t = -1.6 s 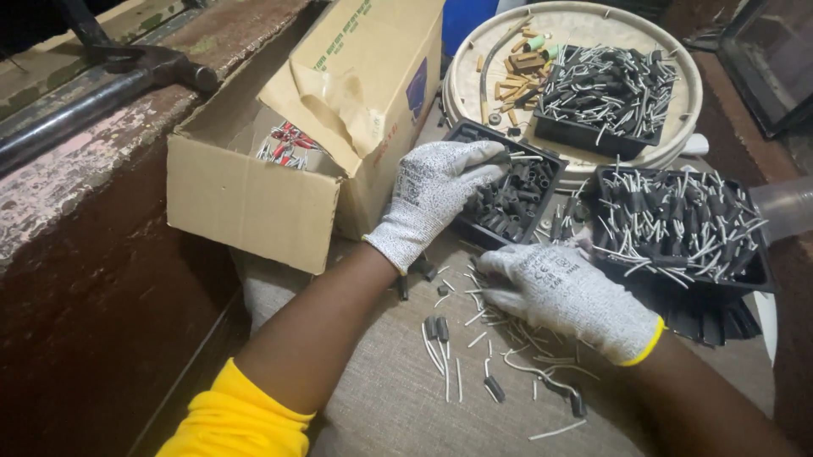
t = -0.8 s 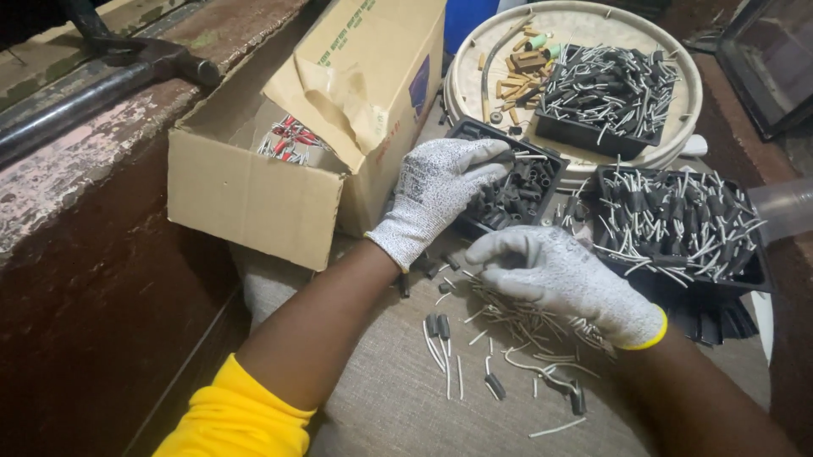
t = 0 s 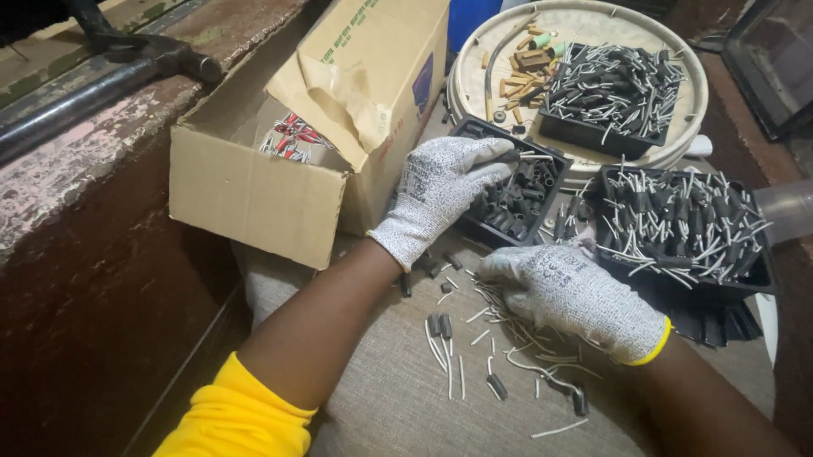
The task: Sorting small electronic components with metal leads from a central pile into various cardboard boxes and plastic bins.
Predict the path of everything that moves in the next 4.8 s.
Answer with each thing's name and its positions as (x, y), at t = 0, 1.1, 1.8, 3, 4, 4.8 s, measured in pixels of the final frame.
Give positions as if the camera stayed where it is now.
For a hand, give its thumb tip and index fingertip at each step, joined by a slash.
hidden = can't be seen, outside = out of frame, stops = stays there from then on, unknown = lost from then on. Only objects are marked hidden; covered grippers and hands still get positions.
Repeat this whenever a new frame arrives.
small black sleeve: (509, 156) (525, 175) (535, 182) (529, 174) (540, 187) (540, 190)
bunch of short white leads: (483, 277) (558, 175) (561, 180) (548, 173) (556, 185) (551, 191)
left hand: (512, 167)/(508, 144) (523, 186)/(527, 161) (525, 196)/(539, 176) (525, 189)/(531, 160) (537, 199)/(543, 173) (496, 181)/(526, 166)
right hand: (501, 295)/(474, 281) (588, 170)/(601, 160) (580, 160)/(583, 153) (563, 192)/(563, 179) (575, 178)/(573, 170) (555, 176)/(549, 167)

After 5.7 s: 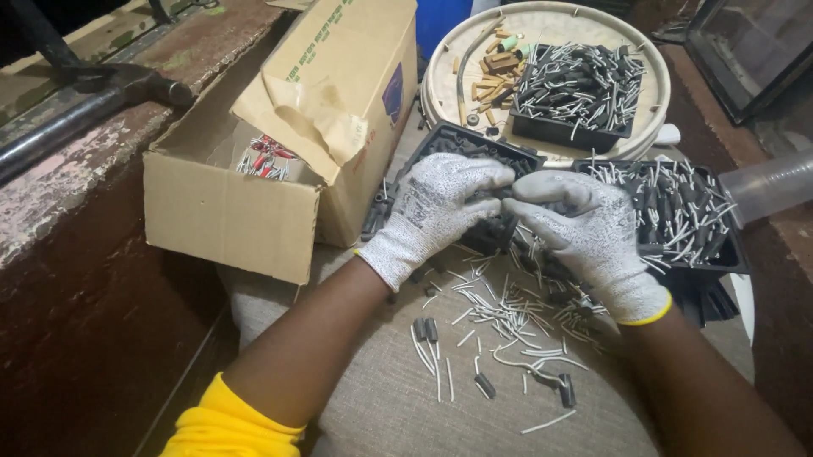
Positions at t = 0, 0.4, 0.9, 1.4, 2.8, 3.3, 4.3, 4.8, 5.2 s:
small black sleeve: hidden hidden hidden hidden hidden (451, 152) (478, 174) (485, 191) (490, 193)
left hand: (509, 208)/(510, 163) (506, 186)/(496, 135) (483, 156)/(473, 118) (350, 71)/(351, 55) (493, 187)/(483, 153) (476, 161)/(479, 144) (496, 184)/(482, 167) (493, 197)/(491, 175) (489, 198)/(490, 175)
right hand: (524, 204)/(528, 179) (650, 176)/(646, 166) (603, 164)/(635, 141) (496, 175)/(509, 132) (478, 159)/(483, 147) (481, 207)/(480, 196) (507, 316)/(493, 308) (494, 203)/(498, 189) (499, 182)/(509, 154)

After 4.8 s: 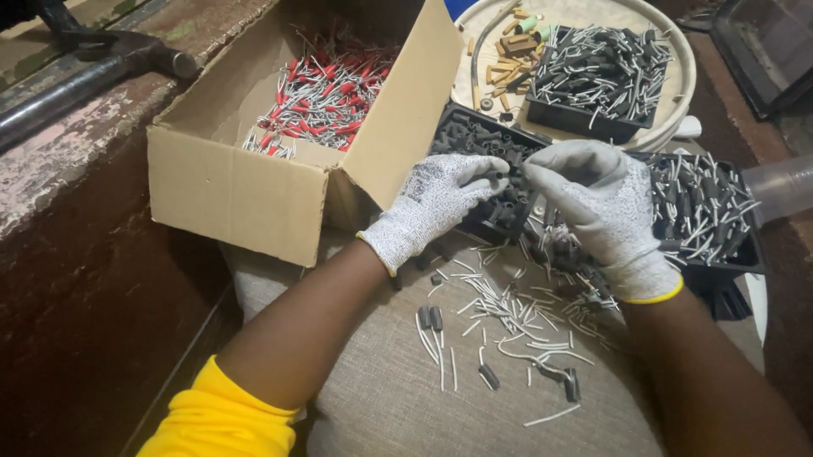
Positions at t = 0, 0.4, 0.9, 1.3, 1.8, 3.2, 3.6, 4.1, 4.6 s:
small black sleeve: hidden hidden hidden hidden hidden (497, 148) (497, 147) (499, 149) (512, 170)
short white lead: hidden hidden hidden hidden hidden hidden hidden (500, 246) (555, 149)
left hand: (504, 183)/(504, 160) (501, 184)/(502, 159) (495, 179)/(498, 158) (498, 181)/(499, 156) (506, 174)/(510, 152) (497, 154)/(493, 137) (498, 156)/(494, 140) (500, 156)/(497, 142) (504, 176)/(514, 158)
right hand: (506, 188)/(512, 174) (513, 166)/(525, 138) (522, 169)/(526, 153) (514, 179)/(522, 162) (519, 168)/(522, 151) (470, 281)/(460, 285) (488, 280)/(481, 281) (503, 252)/(489, 248) (571, 152)/(570, 142)

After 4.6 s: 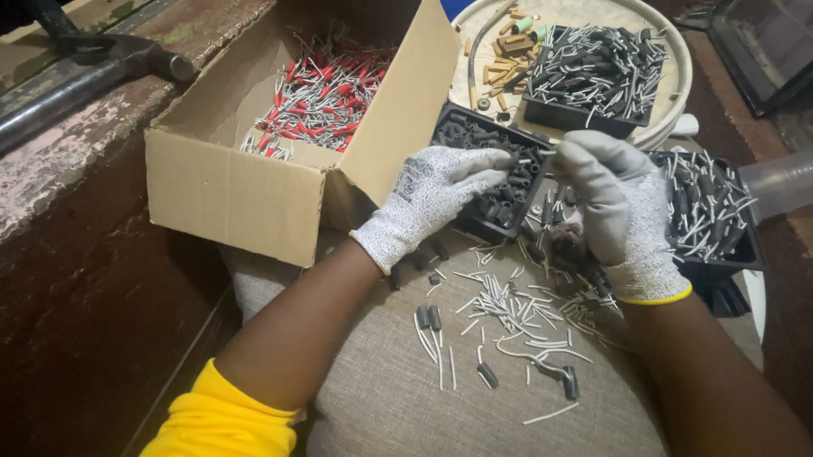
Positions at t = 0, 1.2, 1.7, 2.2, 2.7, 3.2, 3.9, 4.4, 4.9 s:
small black sleeve: (507, 169) (512, 181) (502, 177) (507, 165) (492, 152) (501, 154) (504, 156) (506, 162) (510, 169)
short white lead: (549, 147) (518, 175) (499, 173) hidden hidden hidden hidden (513, 165) (518, 173)
short white lead: hidden hidden hidden hidden hidden hidden hidden (491, 274) (532, 193)
left hand: (500, 175)/(509, 157) (514, 197)/(518, 166) (509, 183)/(513, 156) (500, 165)/(511, 153) (490, 150)/(494, 138) (503, 154)/(506, 146) (493, 162)/(506, 147) (501, 163)/(509, 151) (504, 173)/(513, 159)
right hand: (565, 150)/(564, 140) (530, 176)/(517, 173) (517, 180)/(517, 159) (515, 184)/(519, 157) (517, 335)/(508, 314) (515, 307)/(504, 301) (534, 318)/(512, 288) (509, 283)/(495, 280) (532, 200)/(535, 184)

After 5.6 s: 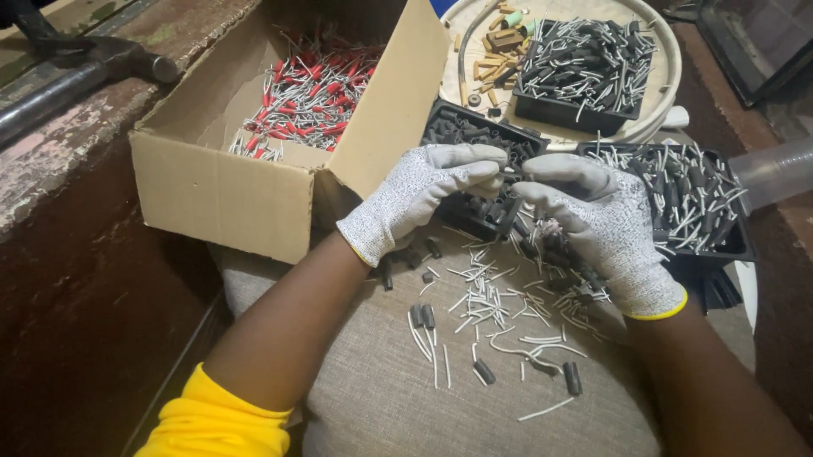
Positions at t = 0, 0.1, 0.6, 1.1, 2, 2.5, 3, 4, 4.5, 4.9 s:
small black sleeve: (500, 170) (500, 171) (504, 172) (504, 170) (505, 171) (497, 154) (495, 152) (502, 164) (505, 180) (512, 191)
short white lead: hidden hidden hidden hidden hidden hidden hidden (525, 168) (522, 184) (519, 191)
left hand: (497, 168)/(505, 154) (501, 171)/(509, 157) (497, 175)/(509, 157) (507, 173)/(508, 150) (498, 172)/(507, 151) (487, 163)/(500, 144) (484, 162)/(495, 143) (492, 173)/(505, 153) (498, 189)/(510, 166) (505, 194)/(516, 174)
right hand: (534, 196)/(532, 165) (531, 193)/(531, 167) (541, 179)/(543, 160) (521, 174)/(531, 159) (516, 183)/(519, 158) (539, 196)/(535, 177) (488, 281)/(478, 275) (540, 180)/(548, 170) (539, 213)/(542, 184) (521, 215)/(526, 201)

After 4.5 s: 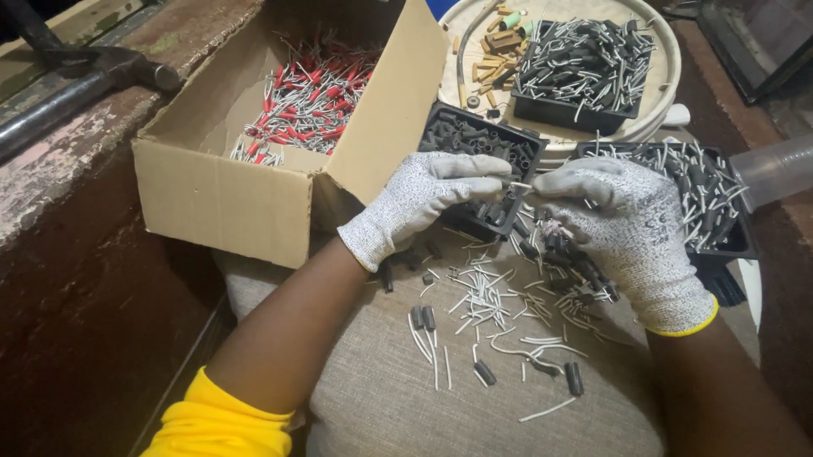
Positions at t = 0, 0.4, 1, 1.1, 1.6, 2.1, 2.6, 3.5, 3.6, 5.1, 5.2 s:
small black sleeve: (503, 182) (511, 192) (508, 176) (510, 173) (505, 183) (513, 172) (544, 159) hidden hidden hidden hidden
short white lead: (521, 185) (517, 192) (497, 169) (499, 167) hidden hidden hidden hidden hidden hidden hidden
left hand: (497, 190)/(508, 168) (504, 195)/(514, 176) (518, 193)/(516, 151) (520, 187)/(516, 144) (514, 187)/(510, 149) (529, 179)/(512, 148) (523, 179)/(510, 131) (538, 218)/(540, 171) (545, 227)/(553, 193) (372, 26)/(353, 13) (422, 87)/(411, 73)
right hand: (538, 214)/(540, 185) (520, 216)/(525, 202) (497, 207)/(507, 187) (501, 204)/(511, 186) (503, 217)/(511, 193) (505, 192)/(514, 166) (551, 169)/(561, 149) (709, 139)/(716, 151) (736, 117)/(745, 122) (469, 273)/(462, 270) (439, 277)/(431, 261)

